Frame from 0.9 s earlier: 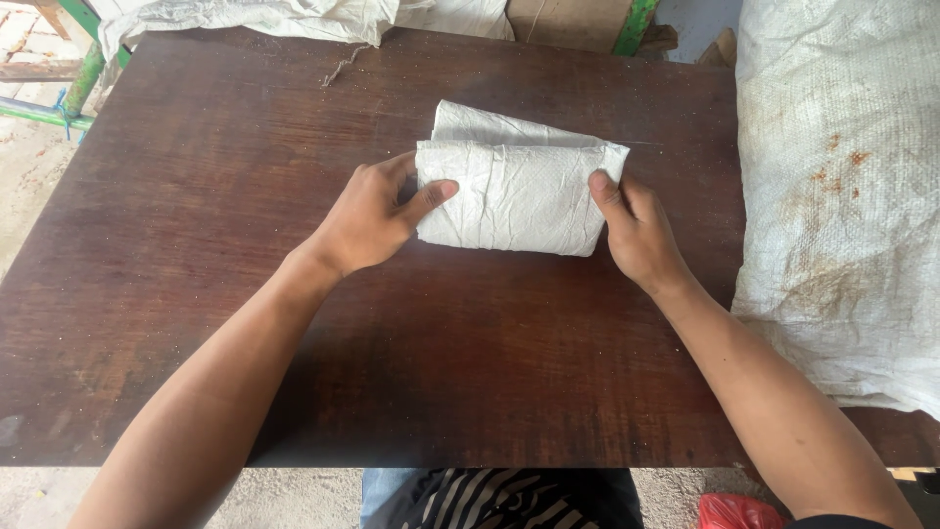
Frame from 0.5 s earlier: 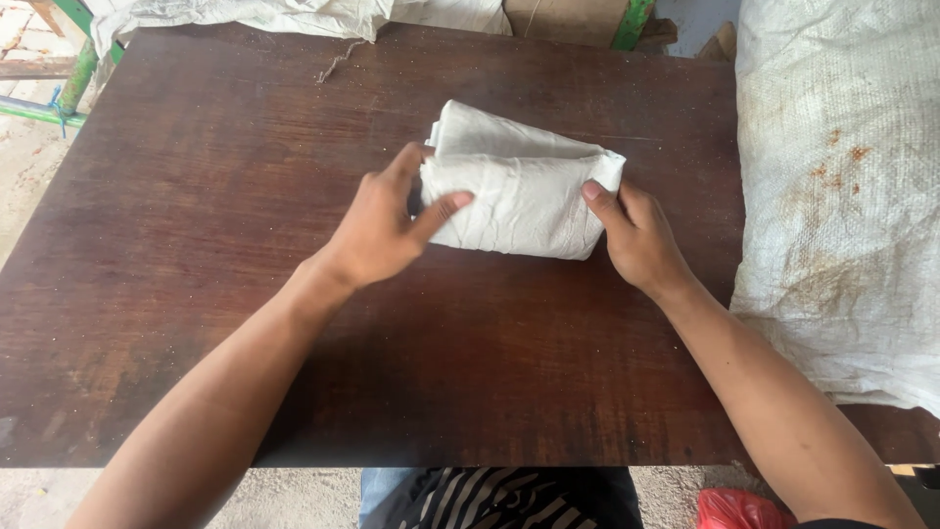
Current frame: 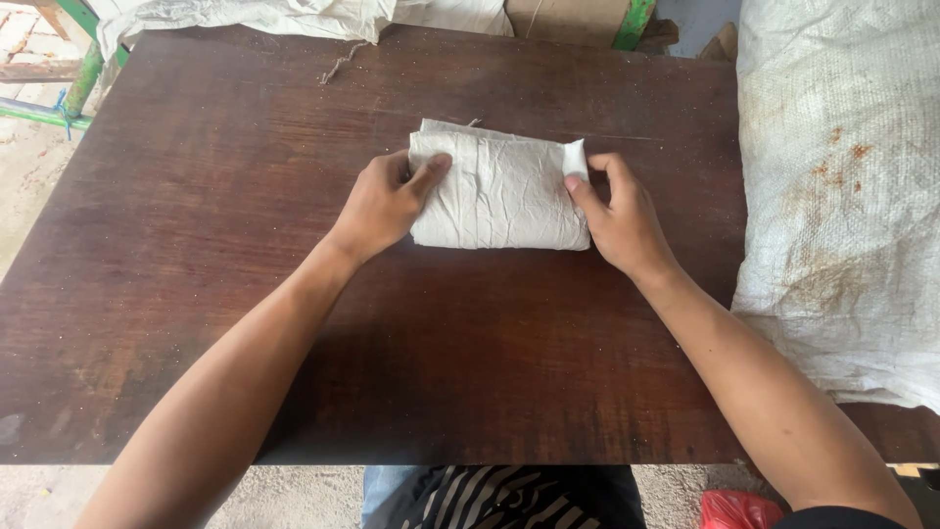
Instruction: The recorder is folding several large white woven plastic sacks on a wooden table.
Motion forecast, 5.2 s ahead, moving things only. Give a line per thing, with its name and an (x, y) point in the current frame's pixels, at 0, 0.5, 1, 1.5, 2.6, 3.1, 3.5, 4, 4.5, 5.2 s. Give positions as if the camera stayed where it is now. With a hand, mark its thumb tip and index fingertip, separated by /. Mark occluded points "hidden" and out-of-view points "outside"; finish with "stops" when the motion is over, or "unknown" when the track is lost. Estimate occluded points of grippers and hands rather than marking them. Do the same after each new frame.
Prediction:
folded white woven plastic sack: (499, 190) (496, 194) (495, 196) (496, 198) (497, 208) (496, 203) (506, 207) (501, 201) (515, 197) (509, 213)
left hand: (448, 159)/(417, 201) (446, 173)/(432, 205) (459, 171)/(451, 143) (478, 217)/(458, 146) (475, 268)/(451, 175) (463, 240)/(469, 175) (450, 232)/(473, 170) (467, 251)/(439, 112) (471, 239)/(412, 99) (450, 237)/(432, 165)
right hand: (572, 177)/(577, 192) (565, 190)/(552, 165) (552, 202)/(554, 179) (538, 240)/(553, 172) (517, 261)/(541, 176) (527, 277)/(536, 187) (542, 239)/(547, 195) (571, 233)/(563, 192) (578, 221)/(571, 213) (564, 244)/(561, 213)

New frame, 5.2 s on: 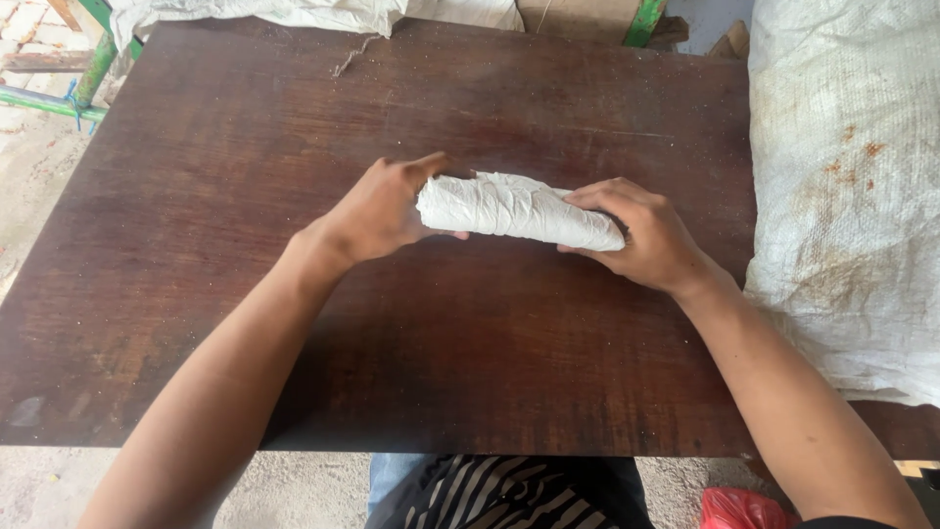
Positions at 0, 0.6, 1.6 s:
folded white woven plastic sack: (515, 209) (519, 156) (523, 188)
left hand: (456, 232)/(438, 160) (481, 175)/(436, 144) (474, 226)/(457, 165)
right hand: (570, 240)/(568, 209) (568, 189)/(576, 171) (575, 217)/(575, 201)

